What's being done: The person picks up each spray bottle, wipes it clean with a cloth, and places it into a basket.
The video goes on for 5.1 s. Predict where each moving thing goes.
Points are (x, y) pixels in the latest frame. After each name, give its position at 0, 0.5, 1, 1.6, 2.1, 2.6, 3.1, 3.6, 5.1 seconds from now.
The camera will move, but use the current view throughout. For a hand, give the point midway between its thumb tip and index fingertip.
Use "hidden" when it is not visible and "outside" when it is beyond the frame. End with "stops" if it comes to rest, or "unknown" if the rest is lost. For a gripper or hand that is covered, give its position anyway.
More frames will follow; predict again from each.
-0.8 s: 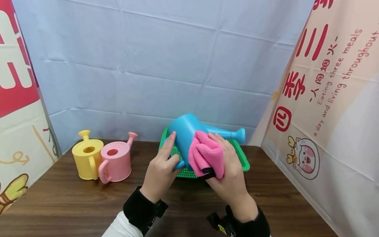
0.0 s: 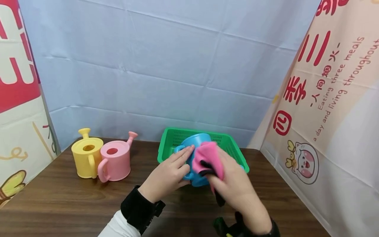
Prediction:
blue watering can: (197, 158) (205, 166) (204, 165) (202, 165) (201, 166) (206, 169) (215, 174) (193, 151) (191, 145)
pink cloth with black trim: (208, 161) (227, 154) (220, 152) (215, 157) (211, 166) (223, 173) (233, 157) (207, 170) (227, 145)
left hand: (196, 177) (198, 185) (197, 184) (201, 183) (207, 183) (207, 190) (204, 194) (195, 179) (177, 148)
right hand: (212, 161) (229, 152) (222, 156) (215, 156) (212, 169) (224, 174) (231, 155) (208, 171) (224, 150)

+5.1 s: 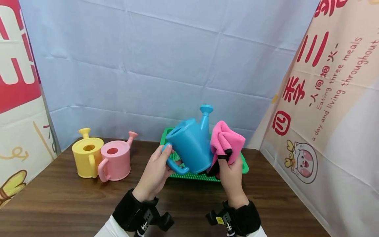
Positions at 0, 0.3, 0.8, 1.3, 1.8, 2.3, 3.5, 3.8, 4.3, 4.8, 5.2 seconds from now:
blue watering can: (191, 145) (185, 142) (189, 141) (181, 138) (192, 139) (185, 135) (244, 143) (247, 146) (241, 153) (231, 153) (231, 153)
pink cloth with black trim: (226, 144) (216, 146) (215, 150) (202, 153) (228, 146) hidden (276, 144) (278, 143) (267, 144) (243, 144) (219, 150)
left hand: (177, 148) (172, 152) (175, 153) (171, 151) (178, 152) (176, 146) (219, 149) (221, 153) (223, 163) (210, 162) (156, 148)
right hand: (224, 150) (213, 155) (211, 158) (200, 158) (220, 154) unknown

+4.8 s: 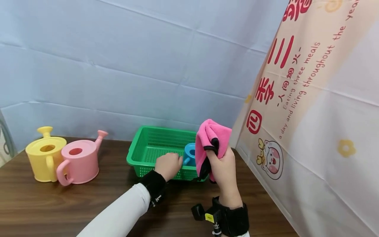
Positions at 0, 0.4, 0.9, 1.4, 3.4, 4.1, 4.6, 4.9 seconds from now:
pink cloth with black trim: (212, 143) (188, 149) (178, 159) (174, 160) (189, 148) (195, 149) (187, 149) (153, 160)
pink watering can: (81, 162) (81, 162) (81, 162) (91, 154) (159, 153) (163, 154) (156, 154) (148, 144)
left hand: (183, 162) (124, 148) (72, 171) (83, 156) (155, 169) (158, 172) (152, 167) (147, 170)
right hand: (213, 144) (190, 152) (181, 162) (177, 165) (181, 158) (189, 156) (176, 159) (158, 161)

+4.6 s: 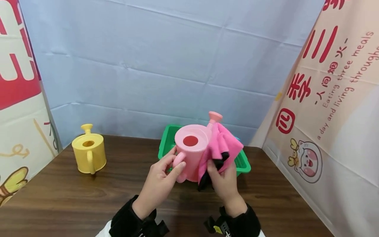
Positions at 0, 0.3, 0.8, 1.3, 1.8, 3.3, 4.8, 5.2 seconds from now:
pink cloth with black trim: (223, 147) (191, 158) (224, 150) (216, 150) (190, 160) (226, 148) (203, 156) (229, 148)
pink watering can: (192, 151) (183, 142) (194, 155) (189, 154) (182, 141) (191, 149) (186, 146) (199, 158)
left hand: (189, 165) (184, 167) (192, 165) (182, 160) (184, 157) (184, 160) (186, 172) (194, 176)
right hand: (212, 158) (196, 159) (219, 158) (209, 160) (194, 160) (222, 155) (199, 157) (227, 152)

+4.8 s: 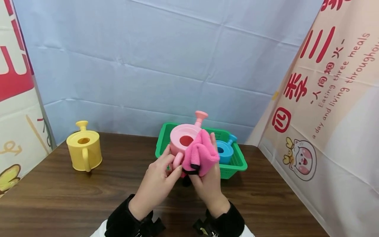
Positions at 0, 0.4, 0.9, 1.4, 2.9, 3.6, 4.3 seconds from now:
pink cloth with black trim: (201, 153) (227, 145) (225, 147) (201, 157) (202, 153) (216, 148) (221, 147)
pink watering can: (184, 143) (197, 155) (194, 152) (189, 142) (184, 139) (188, 145) (192, 143)
left hand: (184, 169) (192, 173) (189, 169) (190, 167) (185, 161) (188, 166) (192, 173)
right hand: (197, 154) (225, 149) (219, 152) (201, 154) (195, 155) (206, 154) (207, 150)

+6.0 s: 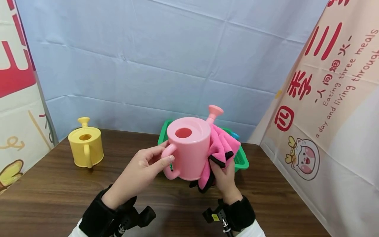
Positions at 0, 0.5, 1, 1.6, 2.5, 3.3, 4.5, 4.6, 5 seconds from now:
pink cloth with black trim: (221, 150) (204, 156) (220, 151) (220, 148) (209, 149) (205, 149) (207, 161) (212, 158) (225, 147)
pink watering can: (189, 147) (184, 138) (191, 142) (189, 146) (182, 152) (180, 151) (178, 144) (179, 144) (183, 147)
left hand: (177, 161) (180, 154) (185, 163) (182, 165) (185, 171) (184, 169) stops
right hand: (213, 153) (198, 159) (214, 155) (213, 153) (205, 151) (203, 154) (203, 159) unknown

